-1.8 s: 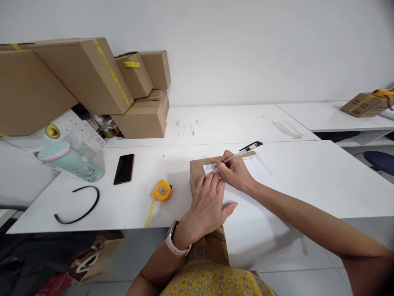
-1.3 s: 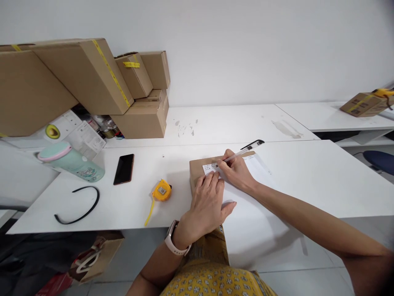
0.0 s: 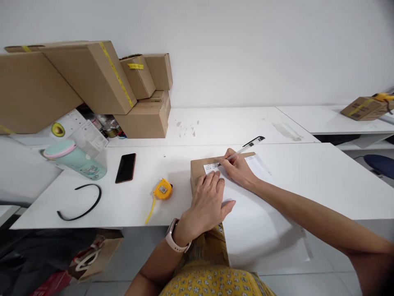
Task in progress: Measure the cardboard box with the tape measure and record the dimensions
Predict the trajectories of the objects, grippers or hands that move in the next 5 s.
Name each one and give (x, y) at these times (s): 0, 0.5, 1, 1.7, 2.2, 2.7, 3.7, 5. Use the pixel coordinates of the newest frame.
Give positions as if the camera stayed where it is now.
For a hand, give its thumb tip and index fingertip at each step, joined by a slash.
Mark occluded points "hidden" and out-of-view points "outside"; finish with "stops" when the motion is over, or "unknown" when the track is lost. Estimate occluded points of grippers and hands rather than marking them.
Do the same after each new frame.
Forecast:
white sheet of paper: (260, 215) (260, 215) (260, 215) (260, 215) (260, 215) (260, 215) (260, 215) (316, 192)
pen with black cap: (238, 151) (239, 152) (240, 152) (240, 152) (246, 151) (244, 153) (243, 152) (390, 236)
left hand: (235, 200)/(224, 182) (234, 200)/(225, 182) (234, 200)/(225, 181) (234, 200)/(224, 182) (234, 199)/(224, 183) (234, 196)/(225, 185) (234, 196)/(225, 184) (168, 193)/(159, 184)
right hand: (219, 160)/(225, 162) (219, 161)/(226, 164) (220, 161)/(226, 163) (220, 161)/(226, 164) (221, 158)/(228, 161) (220, 160)/(226, 163) (221, 161)/(228, 164) (324, 198)/(333, 206)

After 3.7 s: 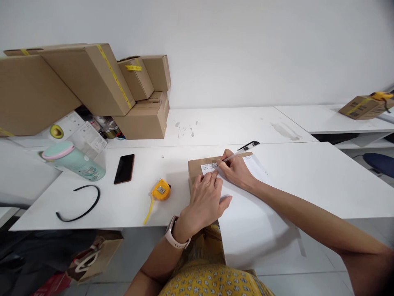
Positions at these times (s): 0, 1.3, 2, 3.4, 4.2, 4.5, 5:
yellow tape measure: (161, 191) (161, 191) (165, 191) (179, 187) (180, 186) (198, 217) (272, 250)
white sheet of paper: (256, 215) (318, 196) (303, 213) stops
pen with black cap: (238, 153) (383, 236) (305, 213) stops
left hand: (230, 196)/(222, 184) (166, 193)/(157, 185) (167, 195)/(168, 188) (179, 184)/(180, 184) (181, 182)/(183, 184) (207, 231)/(206, 196) (302, 267)/(268, 231)
right hand: (218, 161)/(224, 164) (320, 197)/(329, 206) (296, 188)/(287, 176) (265, 165)/(269, 175) (263, 166)/(265, 176) (276, 157)/(277, 167) (258, 167)/(245, 162)

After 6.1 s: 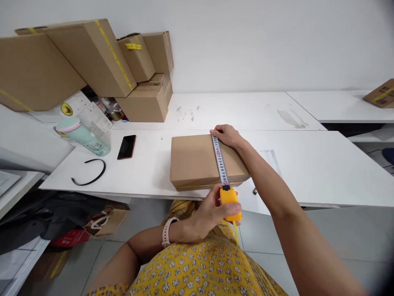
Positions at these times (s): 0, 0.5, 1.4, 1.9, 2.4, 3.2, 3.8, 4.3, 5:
flat brown cardboard box: (207, 162) (207, 162) (202, 142) (199, 142) (199, 142) (198, 152) (216, 155) stops
yellow tape measure: (230, 204) (176, 205) (170, 174) (193, 195) (197, 194) (178, 205) (195, 217) (181, 208) (156, 172)
pen with black cap: (256, 190) (256, 190) (256, 190) (256, 190) (256, 190) (256, 190) (256, 190) (256, 190) (276, 168)
left hand: (244, 206)/(233, 194) (179, 222)/(184, 184) (176, 183)/(177, 159) (199, 208)/(204, 183) (202, 208)/(205, 182) (180, 227)/(190, 187) (194, 237)/(208, 202) (179, 217)/(177, 180) (161, 171)/(156, 162)
right hand: (211, 131)/(217, 138) (267, 129)/(255, 131) (229, 119)/(224, 125) (227, 123)/(218, 123) (217, 124)/(203, 120) (205, 145)/(204, 133) (284, 158)/(273, 147) (245, 182)/(243, 182) (276, 174)/(273, 166)

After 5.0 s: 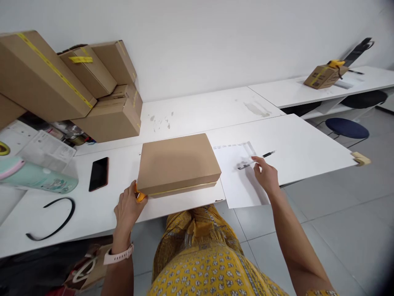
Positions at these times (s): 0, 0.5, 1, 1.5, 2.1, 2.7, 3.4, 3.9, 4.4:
white sheet of paper: (241, 174) (244, 174) (251, 166) (213, 180) (209, 172) stops
pen with black cap: (255, 160) (267, 163) (316, 162) (260, 144) (192, 136) stops
left hand: (145, 194)/(138, 184) (151, 176)/(145, 162) (166, 182)/(164, 166) (206, 194)/(200, 164) (194, 194)/(198, 165) stops
right hand: (257, 165)/(252, 158) (262, 164)/(264, 164) (285, 146)/(299, 150) (249, 137)/(246, 134) (176, 142)/(180, 145) (183, 148)/(189, 150) stops

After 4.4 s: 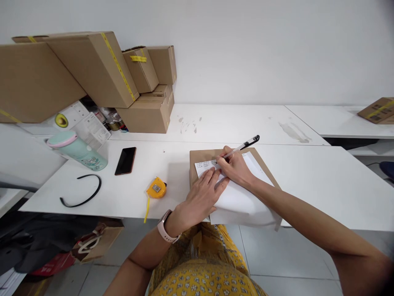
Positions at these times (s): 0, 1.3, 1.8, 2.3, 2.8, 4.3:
pen with black cap: (237, 149) (240, 147) (239, 147) (239, 148) (241, 147) (316, 172)
right hand: (218, 159)/(223, 162) (219, 158)/(225, 161) (219, 157)/(224, 161) (220, 157)/(225, 160) (221, 157)/(226, 160) (278, 148)/(274, 151)

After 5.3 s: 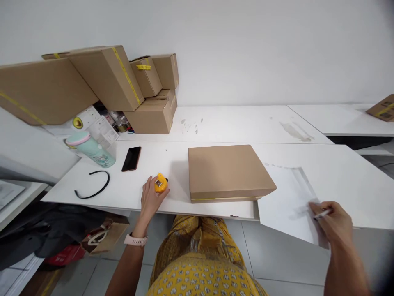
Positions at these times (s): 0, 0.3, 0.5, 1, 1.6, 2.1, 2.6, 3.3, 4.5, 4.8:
yellow tape measure: (160, 183) (161, 183) (157, 178) (207, 212) (162, 172) (172, 167) (173, 168) (229, 244) (240, 228) (180, 221)
pen with black cap: (322, 214) (300, 198) (282, 196) (282, 205) stops
left hand: (165, 189)/(157, 177) (168, 185)/(160, 174) (163, 179)/(156, 171) (214, 227)/(214, 188) (166, 167)/(173, 165) (178, 164)/(184, 161) (178, 163)/(185, 162) (245, 256)/(238, 218) (253, 223)/(240, 209) (193, 235)/(187, 200)
right hand: (309, 199)/(325, 207) (294, 196)/(299, 198) (291, 192)/(285, 183) (215, 201)/(224, 213) (267, 155)/(270, 168) (253, 157)/(250, 167) (252, 156)/(250, 167) (227, 138)/(233, 145) (213, 143)/(221, 148) (268, 150)/(258, 154)

